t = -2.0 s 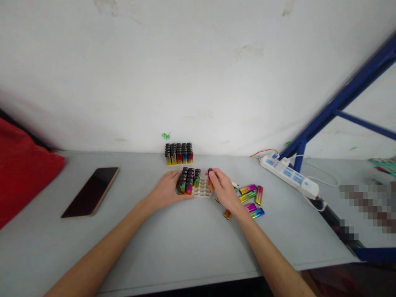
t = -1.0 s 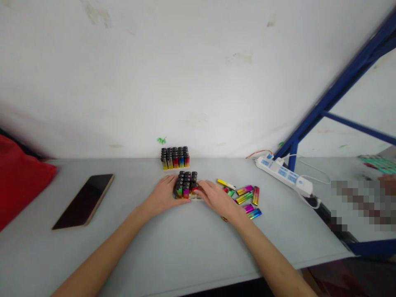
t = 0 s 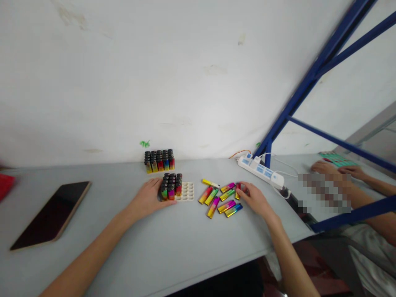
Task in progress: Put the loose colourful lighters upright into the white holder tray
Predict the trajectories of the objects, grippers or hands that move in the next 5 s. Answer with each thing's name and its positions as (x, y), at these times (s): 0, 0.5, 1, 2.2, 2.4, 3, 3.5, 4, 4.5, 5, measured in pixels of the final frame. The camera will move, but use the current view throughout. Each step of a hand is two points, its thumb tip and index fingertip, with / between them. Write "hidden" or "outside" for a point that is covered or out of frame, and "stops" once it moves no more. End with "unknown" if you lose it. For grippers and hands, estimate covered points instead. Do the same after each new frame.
red and gold lighter: (238, 191) (233, 167) (201, 185) (176, 191) (175, 195) stops
silver and yellow lighter: (210, 183) (210, 183) (210, 183) (210, 183) (210, 183) (208, 183) (206, 182) (203, 181) (193, 184) (186, 185)
left hand: (175, 200)/(170, 182) (176, 202)/(171, 183) (176, 203)/(171, 182) (177, 202)/(171, 184) (176, 201)/(171, 183) (175, 201)/(170, 182) (175, 202)/(171, 182) (173, 204)/(170, 188) (174, 208)/(171, 185) (173, 208)/(170, 187)
right hand: (237, 189)/(237, 184) (230, 169)/(229, 167) (195, 181)/(204, 192) (176, 197)/(182, 195) (179, 200)/(184, 200) (210, 184)/(212, 186) (206, 172)/(208, 180) (198, 179)/(206, 191) (192, 180)/(194, 187) (184, 187)/(187, 190)

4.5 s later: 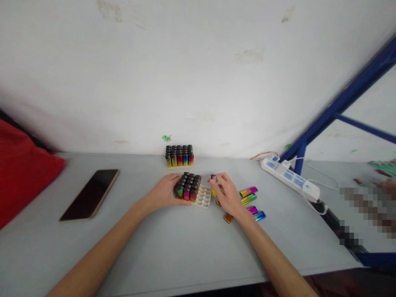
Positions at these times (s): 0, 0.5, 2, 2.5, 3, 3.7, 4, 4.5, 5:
silver and yellow lighter: (214, 185) (204, 183) (204, 182) (204, 182) (204, 182) (204, 182) (204, 182) hidden hidden
green and gold lighter: (234, 198) (234, 198) (232, 188) (227, 186) (221, 185) (216, 188) (207, 184) (203, 184) (203, 184)
red and gold lighter: (218, 203) (218, 203) (218, 203) (218, 203) (218, 203) (218, 203) (219, 200) (221, 196) (230, 182)
right hand: (211, 179)/(212, 187) (202, 185)/(204, 188) (225, 175)/(221, 177) (215, 182)/(224, 193) (213, 182)/(221, 192) (212, 183)/(219, 193) (206, 185)/(210, 193) (219, 194)/(217, 191) (228, 182)/(227, 179)

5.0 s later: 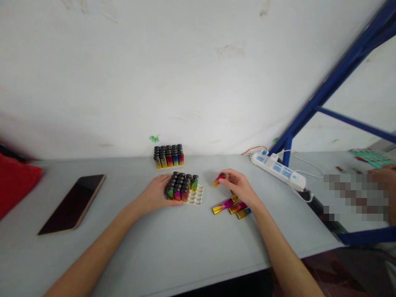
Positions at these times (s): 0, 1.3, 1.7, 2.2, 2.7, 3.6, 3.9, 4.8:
red and gold lighter: (219, 180) (218, 185) (205, 190) (198, 189) (194, 188) stops
magenta and gold lighter: (238, 188) (238, 188) (238, 188) (238, 188) (238, 188) (231, 175) (210, 169) (209, 183)
right hand: (219, 180)/(218, 177) (211, 183)/(217, 193) (203, 185)/(205, 193) (195, 190)/(200, 194) (193, 192)/(198, 193) (233, 172)/(232, 168) (212, 161)/(210, 162) (208, 169)/(204, 186)

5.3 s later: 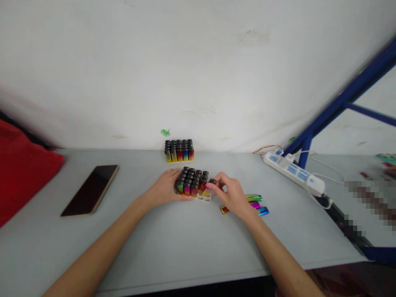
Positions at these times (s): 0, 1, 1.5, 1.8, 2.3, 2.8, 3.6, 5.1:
green and gold lighter: (254, 198) (254, 198) (250, 198) (250, 186) (220, 166) (223, 179) (207, 190) (205, 195)
magenta and gold lighter: (225, 210) (225, 210) (225, 210) (225, 210) (225, 210) (225, 210) (225, 210) (233, 207)
right hand: (206, 184)/(213, 188) (210, 180)/(218, 188) (258, 199)/(254, 194) (256, 187)/(257, 184) (216, 160)/(216, 164) (214, 175)/(220, 186) (205, 188)/(211, 195) (229, 206)/(232, 200)

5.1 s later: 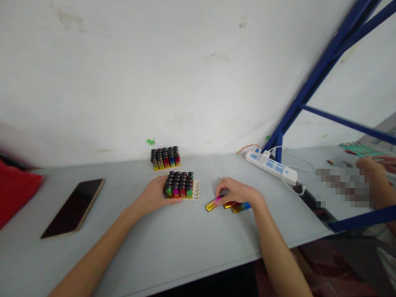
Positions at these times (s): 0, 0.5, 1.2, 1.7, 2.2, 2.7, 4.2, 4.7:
magenta and gold lighter: (215, 203) (207, 179) (212, 176) (207, 175) (200, 183) (198, 184) (198, 177) (198, 177)
magenta and gold lighter: (230, 205) (230, 205) (230, 205) (230, 205) (230, 205) (230, 205) (209, 170) (214, 177)
right hand: (216, 205)/(219, 200) (209, 172)/(209, 179) (203, 172)/(211, 184) (203, 173)/(204, 182) (198, 182)/(204, 189) (199, 189)/(198, 184) (209, 167)/(208, 173) (207, 176)/(213, 186)

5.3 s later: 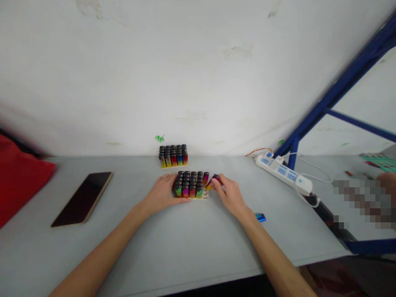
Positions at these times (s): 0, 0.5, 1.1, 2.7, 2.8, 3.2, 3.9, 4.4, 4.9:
white holder tray with lighters: (191, 187) (192, 188) (192, 187) (193, 187) (192, 187) (193, 187) (194, 188) (192, 186) (175, 171)
blue and gold lighter: (260, 218) (260, 218) (260, 218) hidden (230, 181) (212, 187) (208, 186) (206, 182) (206, 182)
left hand: (189, 200)/(185, 178) (189, 201)/(185, 177) (190, 199)/(185, 177) (190, 200)/(185, 177) (190, 200)/(185, 177) (190, 200)/(186, 177) (190, 201)/(185, 179) (189, 197)/(185, 180) (175, 182)/(165, 171)
right hand: (211, 180)/(214, 188) (208, 182)/(210, 187) (230, 188)/(227, 188) unknown

